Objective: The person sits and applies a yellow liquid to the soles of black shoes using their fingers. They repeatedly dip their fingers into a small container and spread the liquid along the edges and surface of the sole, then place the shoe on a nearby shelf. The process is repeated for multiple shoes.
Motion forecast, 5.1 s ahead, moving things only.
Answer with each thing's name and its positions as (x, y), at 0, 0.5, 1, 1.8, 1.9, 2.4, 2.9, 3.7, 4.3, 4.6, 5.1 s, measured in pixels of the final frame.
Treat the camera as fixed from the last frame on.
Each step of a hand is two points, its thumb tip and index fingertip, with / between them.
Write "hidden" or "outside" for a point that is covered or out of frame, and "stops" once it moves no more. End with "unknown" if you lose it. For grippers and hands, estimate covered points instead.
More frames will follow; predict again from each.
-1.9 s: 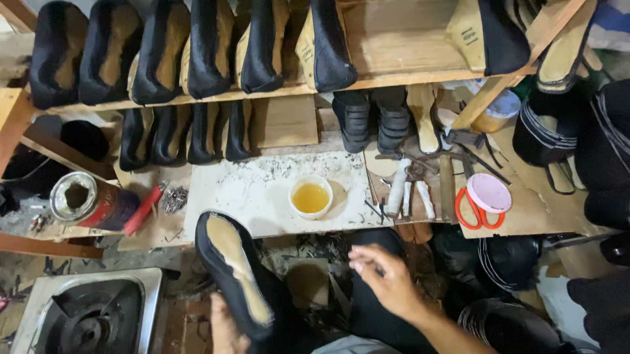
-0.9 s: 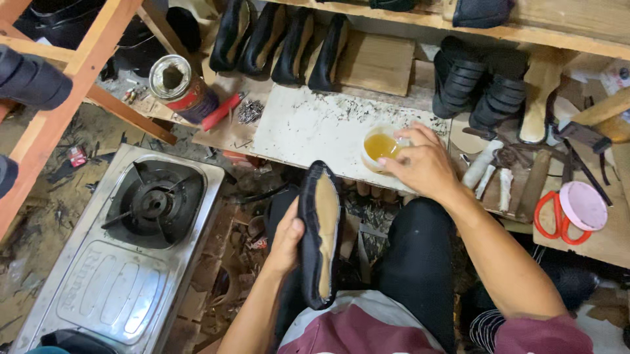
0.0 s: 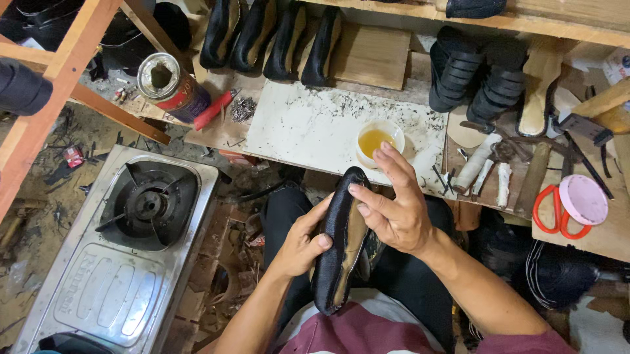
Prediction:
black shoe with tan sole: (342, 241) (327, 228) (323, 222) (346, 229) (346, 230) (343, 232) (342, 233) (320, 227) (339, 234) stops
left hand: (329, 241)/(338, 193) (306, 219)/(312, 181) (300, 213)/(308, 174) (332, 234)/(336, 186) (332, 234)/(337, 185) (331, 229)/(336, 184) (330, 224)/(337, 180) (298, 206)/(311, 188) (322, 223)/(328, 185) (325, 223)/(332, 185) (328, 219)/(337, 186)
right hand: (362, 204)/(352, 189) (368, 174)/(365, 161) (371, 166)/(383, 155) (364, 191)/(354, 170) (362, 191)/(353, 173) (362, 188)/(353, 174) (357, 195)/(350, 182) (367, 168)/(378, 142) (355, 217)/(345, 191) (357, 212)/(346, 193) (360, 201)/(350, 189)

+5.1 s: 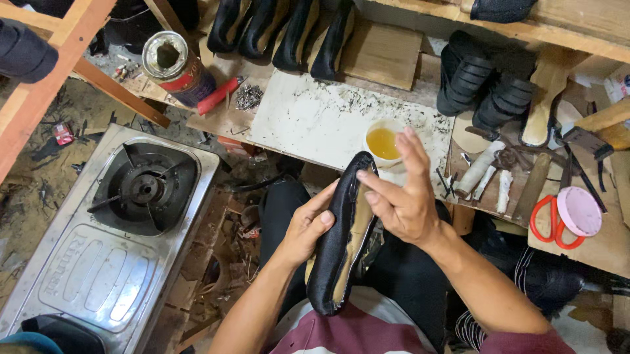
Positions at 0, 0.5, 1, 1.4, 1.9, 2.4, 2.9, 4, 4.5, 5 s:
black shoe with tan sole: (342, 233) (342, 233) (319, 205) (317, 214) (341, 218) (345, 216) (329, 196) (347, 176) (347, 178) (336, 178)
left hand: (332, 214)/(340, 182) (331, 209)/(342, 183) (291, 198)/(317, 187) (292, 213)/(308, 188) (323, 218)/(333, 189) (326, 215)/(337, 185) (299, 203)/(317, 178) (328, 195)/(325, 159) (328, 187)/(328, 158) (316, 184)/(320, 160)
right hand: (365, 198)/(357, 185) (361, 210)/(351, 198) (374, 165)/(381, 145) (378, 161)/(388, 156) (353, 220)/(342, 202) (360, 226)/(347, 214) (365, 218)/(358, 204) (355, 232)/(343, 206) (354, 253)/(342, 239) (387, 161)/(395, 156)

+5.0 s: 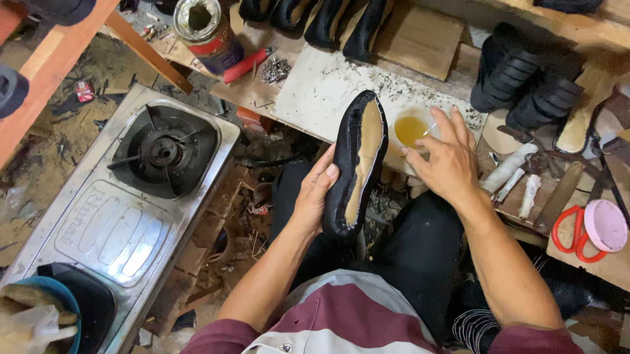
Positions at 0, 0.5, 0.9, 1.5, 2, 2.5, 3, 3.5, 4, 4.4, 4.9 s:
black shoe with tan sole: (356, 163) (367, 165) (372, 177) (372, 183) (369, 174) (365, 170) (376, 179) (374, 184) (375, 193) (372, 189) (349, 155)
left hand: (336, 167)/(342, 144) (346, 166)/(353, 143) (353, 170)/(365, 153) (355, 172)/(373, 158) (352, 171)/(358, 150) (349, 174)/(349, 145) (358, 194)/(360, 155) (357, 183)/(365, 160) (359, 183)/(375, 167) (360, 183)/(367, 161) (330, 185)/(330, 145)
right hand: (409, 153)/(417, 148) (362, 241)/(352, 217) (364, 244)/(351, 227) (368, 249)/(355, 232) (374, 256)/(361, 239) (371, 256)/(359, 238) (388, 215)/(377, 195) (363, 261)/(352, 242) (365, 267)/(356, 250) (367, 260)/(356, 242) (360, 253)/(394, 196)

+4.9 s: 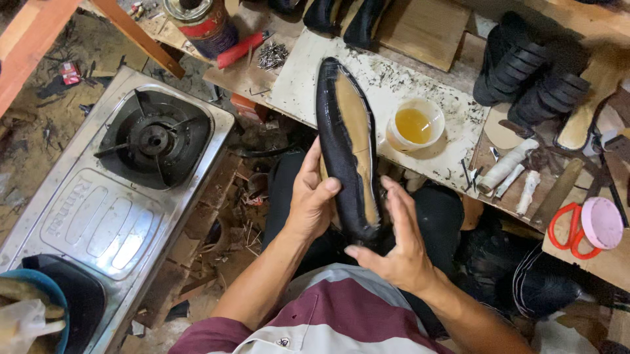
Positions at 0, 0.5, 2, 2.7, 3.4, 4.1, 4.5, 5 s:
black shoe with tan sole: (348, 148) (328, 203) (342, 192) (352, 192) (352, 196) (333, 188) (334, 188) (360, 189)
left hand: (328, 179)/(328, 136) (303, 170)/(346, 164) (324, 174)/(346, 147) (334, 179)/(350, 149) (337, 178)/(351, 153) (311, 166)/(332, 149) (308, 177)/(331, 147) (331, 186)/(352, 151)
right hand: (357, 248)/(393, 191) (402, 145)/(416, 123) (402, 137)/(408, 123) (404, 167)/(389, 145) (372, 191)/(362, 174) (390, 144)/(402, 124) (402, 138)/(407, 146) (374, 193)/(367, 158)

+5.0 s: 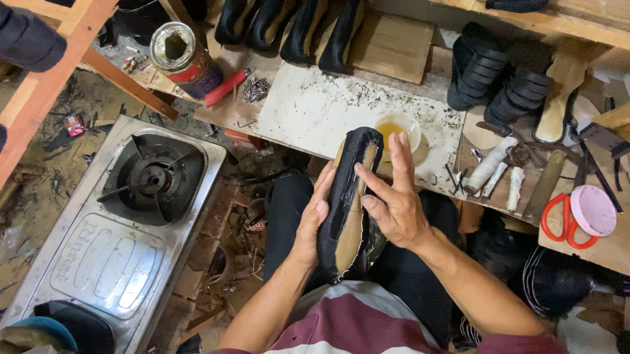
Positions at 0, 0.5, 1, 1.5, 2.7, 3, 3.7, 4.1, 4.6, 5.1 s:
left hand: (320, 204)/(338, 168) (325, 205)/(341, 171) (329, 200)/(342, 171) (317, 195)/(330, 170) (324, 188)/(341, 160) (329, 189)/(347, 162) (330, 186)/(350, 164) (314, 187)/(339, 168) (315, 185)/(342, 165) (323, 187)/(348, 170)
right hand: (362, 206)/(351, 174) (367, 200)/(359, 178) (354, 238)/(342, 226) (376, 193)/(374, 179) (350, 234)/(339, 216) (353, 231)/(342, 214) (349, 252)/(337, 238) (394, 164)/(399, 151) (370, 206)/(366, 193) (348, 258)/(334, 244)

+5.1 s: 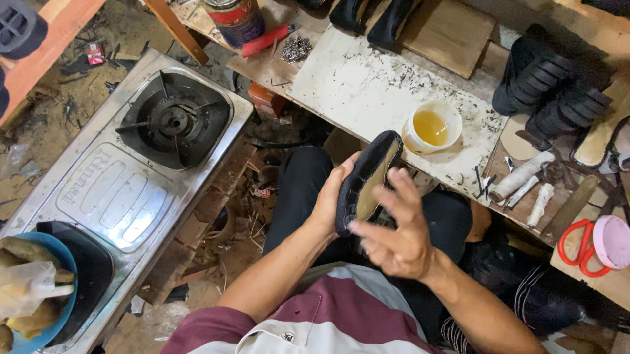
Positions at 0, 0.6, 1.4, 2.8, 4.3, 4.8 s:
black shoe with tan sole: (367, 184) (370, 193) (372, 185) (375, 198) (317, 185) (349, 198)
left hand: (348, 163)/(376, 152) (353, 164)/(378, 174) (353, 171)/(366, 148) (338, 212)/(369, 169) (290, 159)/(323, 157) (332, 176)/(362, 166)
right hand: (362, 237)/(350, 221) (354, 238)/(344, 224) (360, 241)/(352, 228) (394, 204)/(390, 186) (414, 144)/(431, 137) (383, 200)/(371, 179)

